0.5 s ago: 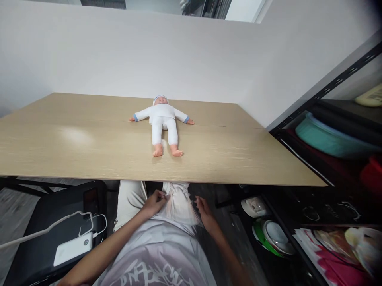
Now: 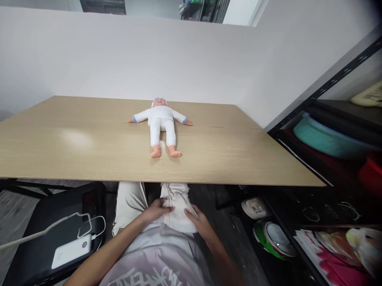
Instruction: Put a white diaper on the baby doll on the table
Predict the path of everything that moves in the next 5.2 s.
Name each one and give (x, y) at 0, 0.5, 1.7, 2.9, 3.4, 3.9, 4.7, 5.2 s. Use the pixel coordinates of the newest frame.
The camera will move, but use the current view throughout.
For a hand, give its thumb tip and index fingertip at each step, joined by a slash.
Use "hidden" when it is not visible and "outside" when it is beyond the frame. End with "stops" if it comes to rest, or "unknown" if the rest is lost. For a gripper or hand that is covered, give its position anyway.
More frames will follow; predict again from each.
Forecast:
baby doll in white outfit: (161, 119) (161, 119) (161, 119) (161, 119) (161, 119) (162, 118) (160, 109) (160, 109)
white diaper: (177, 207) (184, 225) (165, 191) (164, 180) (164, 181) (163, 179) (170, 184) (169, 156)
left hand: (177, 208)/(174, 204) (174, 232)/(173, 209) (158, 207)/(156, 192) (138, 170)/(137, 167) (129, 149)/(138, 144) (159, 149)/(176, 149) (175, 125)/(179, 118) (170, 118)/(175, 110)
right hand: (185, 208)/(184, 206) (200, 231)/(200, 222) (155, 173)/(158, 157) (155, 172)/(158, 159) (156, 173)/(159, 158) (157, 174)/(157, 158) (156, 163)/(153, 152) (156, 139)/(156, 132)

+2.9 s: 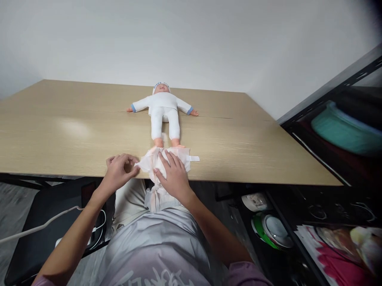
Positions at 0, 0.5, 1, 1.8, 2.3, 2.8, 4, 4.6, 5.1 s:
baby doll in white outfit: (164, 108) (164, 108) (164, 107) (162, 95) (161, 95) (160, 94) (165, 101) (163, 105) (163, 104)
white diaper: (165, 176) (165, 177) (165, 175) (172, 181) (170, 150) (168, 137) (165, 135) stops
left hand: (137, 166)/(136, 163) (126, 143)/(137, 137) (160, 142)/(179, 143) (179, 115)/(184, 108) (174, 107)/(180, 97) (175, 104)/(179, 95) (169, 124)/(172, 115) (145, 132)/(157, 130) (153, 133)/(158, 133)
right hand: (156, 169)/(159, 153) (157, 169)/(161, 153) (158, 170)/(159, 153) (157, 158)/(153, 146) (157, 131)/(157, 122) (155, 115)/(159, 117) (178, 127)/(172, 120) (184, 133)/(174, 133) (180, 135)/(174, 130)

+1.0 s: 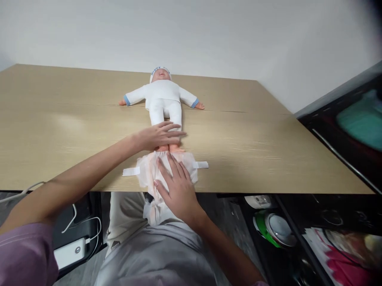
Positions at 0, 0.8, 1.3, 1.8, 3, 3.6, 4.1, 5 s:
baby doll in white outfit: (164, 100) (160, 84) (159, 84) (157, 82) (165, 92) (161, 97) (161, 96) (162, 104)
white diaper: (165, 184) (174, 191) (171, 150) (168, 135) (165, 134) (165, 134) (165, 134) (165, 99)
left hand: (159, 144)/(182, 145) (184, 112)/(190, 101) (178, 100)/(186, 87) (179, 97)/(185, 84) (170, 123)/(174, 111) (140, 132)/(155, 130) (150, 134)/(155, 133) (156, 82)/(154, 90)
right hand: (157, 180)/(157, 159) (155, 165)/(151, 149) (155, 128)/(155, 118) (152, 108)/(157, 111) (181, 125)/(173, 117) (187, 133)/(176, 132) (184, 135)/(175, 129) (175, 85)/(175, 93)

